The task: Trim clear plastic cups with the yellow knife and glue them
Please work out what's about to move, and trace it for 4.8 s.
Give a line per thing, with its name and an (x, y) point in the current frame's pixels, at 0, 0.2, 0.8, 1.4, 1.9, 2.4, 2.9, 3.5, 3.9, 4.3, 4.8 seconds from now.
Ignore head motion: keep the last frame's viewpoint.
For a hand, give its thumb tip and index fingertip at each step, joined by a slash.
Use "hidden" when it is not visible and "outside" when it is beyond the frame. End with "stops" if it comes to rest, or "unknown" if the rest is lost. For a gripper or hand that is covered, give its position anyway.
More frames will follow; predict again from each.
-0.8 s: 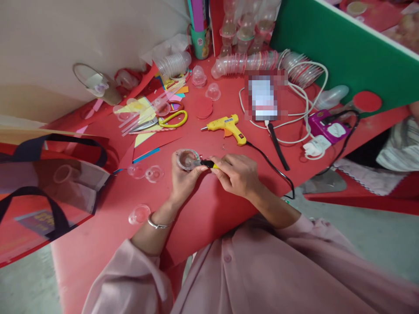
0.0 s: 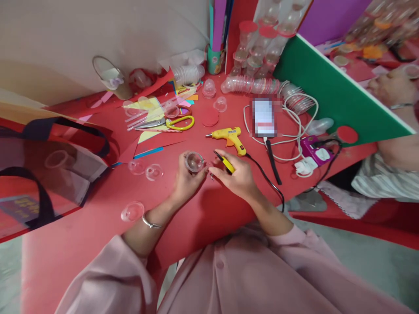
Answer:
small clear plastic cup: (194, 162) (195, 163) (196, 161) (197, 163) (196, 162) (194, 163) (194, 163) (194, 163) (194, 163) (194, 162) (203, 165)
yellow and black utility knife: (226, 162) (213, 154) (213, 158) (211, 162) (211, 161) (213, 162) (213, 163) (214, 158) stops
left hand: (209, 168)/(195, 156) (204, 167)/(195, 156) (203, 167)/(196, 157) (201, 166)/(198, 160) (199, 166)/(196, 158) (200, 166)/(197, 157) (201, 167)/(198, 159) (203, 167)/(199, 159) (203, 166)/(199, 158) (202, 165)/(197, 156) (203, 169)/(202, 162)
right hand: (211, 167)/(214, 150) (203, 162)/(202, 143) (203, 161)/(200, 151) (205, 162)/(200, 158) (204, 164)/(201, 158) (202, 164)/(207, 171) (206, 165)/(210, 171) (205, 165)/(203, 158) (205, 164)/(203, 159) (206, 162)/(207, 163) (204, 163)/(208, 164)

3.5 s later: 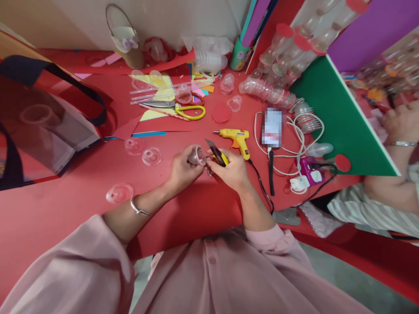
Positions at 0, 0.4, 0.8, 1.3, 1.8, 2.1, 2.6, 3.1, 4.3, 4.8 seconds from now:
small clear plastic cup: (197, 156) (197, 156) (196, 155) (206, 160) (206, 159) (205, 155) (205, 158) (205, 154) (203, 152) (202, 149)
yellow and black utility knife: (219, 156) (220, 155) (221, 154) (220, 153) (223, 152) (228, 149) (223, 152) (227, 149) (227, 150) (228, 153)
left hand: (205, 162)/(202, 153) (205, 161)/(203, 152) (204, 160)/(201, 150) (205, 164)/(205, 157) (213, 167)/(206, 152) (209, 163)/(204, 147) (211, 166)/(205, 150) (206, 161)/(205, 148) (204, 157)/(203, 144) (201, 154)/(199, 141)
right hand: (208, 160)/(207, 153) (209, 159)/(207, 154) (210, 158)/(210, 159) (208, 159)/(211, 160) (213, 157)/(213, 156) (215, 153)/(215, 151) (214, 155)/(214, 153) (218, 153)/(217, 153) stops

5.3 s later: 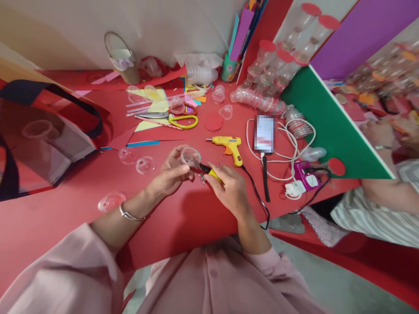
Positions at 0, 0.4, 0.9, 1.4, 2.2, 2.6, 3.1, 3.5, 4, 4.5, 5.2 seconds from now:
small clear plastic cup: (191, 158) (189, 160) (186, 164) stops
left hand: (190, 166)/(187, 150) (196, 169)/(191, 151) (202, 173)/(192, 162) (203, 175)/(192, 160) stops

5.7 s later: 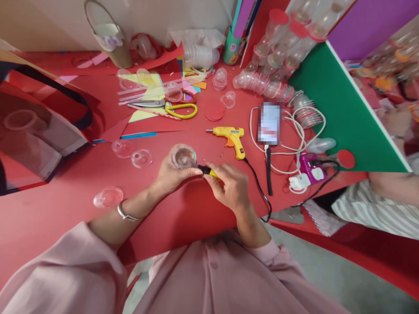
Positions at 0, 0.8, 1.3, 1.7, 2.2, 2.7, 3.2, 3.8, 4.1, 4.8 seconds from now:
yellow and black utility knife: (209, 172) (218, 167) (217, 172) (213, 174) (220, 167) (218, 175) (217, 176) stops
left hand: (203, 172)/(191, 154) (203, 171)/(193, 152) (197, 170)/(196, 153) (199, 174)/(197, 159) (203, 177)/(198, 159) (203, 174)/(199, 157) (207, 174)/(196, 156) stops
right hand: (207, 175)/(206, 164) (214, 171)/(213, 157) (219, 170)/(216, 180) (213, 169)/(214, 183) (223, 165)/(219, 177) (220, 180)/(215, 168) (219, 182)/(216, 170) (217, 181)/(216, 169) stops

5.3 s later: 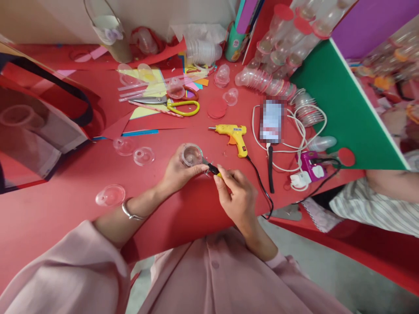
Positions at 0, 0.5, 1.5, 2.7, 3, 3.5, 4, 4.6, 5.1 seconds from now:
small clear plastic cup: (192, 155) (193, 159) (192, 159) (192, 160) (193, 160) (196, 163) (195, 160) (195, 164) (195, 164)
left hand: (211, 167)/(198, 154) (213, 173)/(200, 158) (213, 175)/(199, 159) (213, 176)/(200, 159) (212, 175)/(197, 155) (211, 175)/(202, 161) (211, 170)/(201, 158) (215, 182)/(201, 162) (217, 181)/(201, 164)
right hand: (218, 178)/(217, 165) (217, 178)/(214, 166) (218, 178)/(213, 167) (218, 178)/(215, 166) (225, 174)/(217, 178) (222, 173)/(217, 183) (219, 183)/(216, 169) stops

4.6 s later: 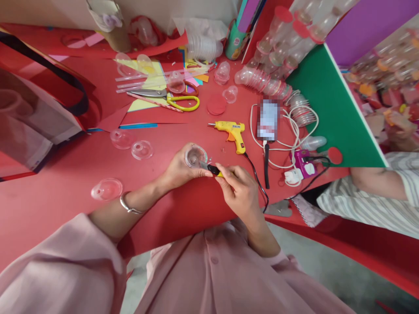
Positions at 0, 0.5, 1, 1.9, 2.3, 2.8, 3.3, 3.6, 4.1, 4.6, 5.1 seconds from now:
right hand: (220, 178)/(214, 164) (220, 177)/(215, 164) (220, 177)/(214, 165) (218, 177)/(215, 165) (220, 177)/(216, 164) (220, 175)/(217, 162) (221, 176)/(217, 164) (220, 175)/(217, 163) (220, 175)/(216, 162) (227, 174)/(221, 160) (219, 176)/(215, 165)

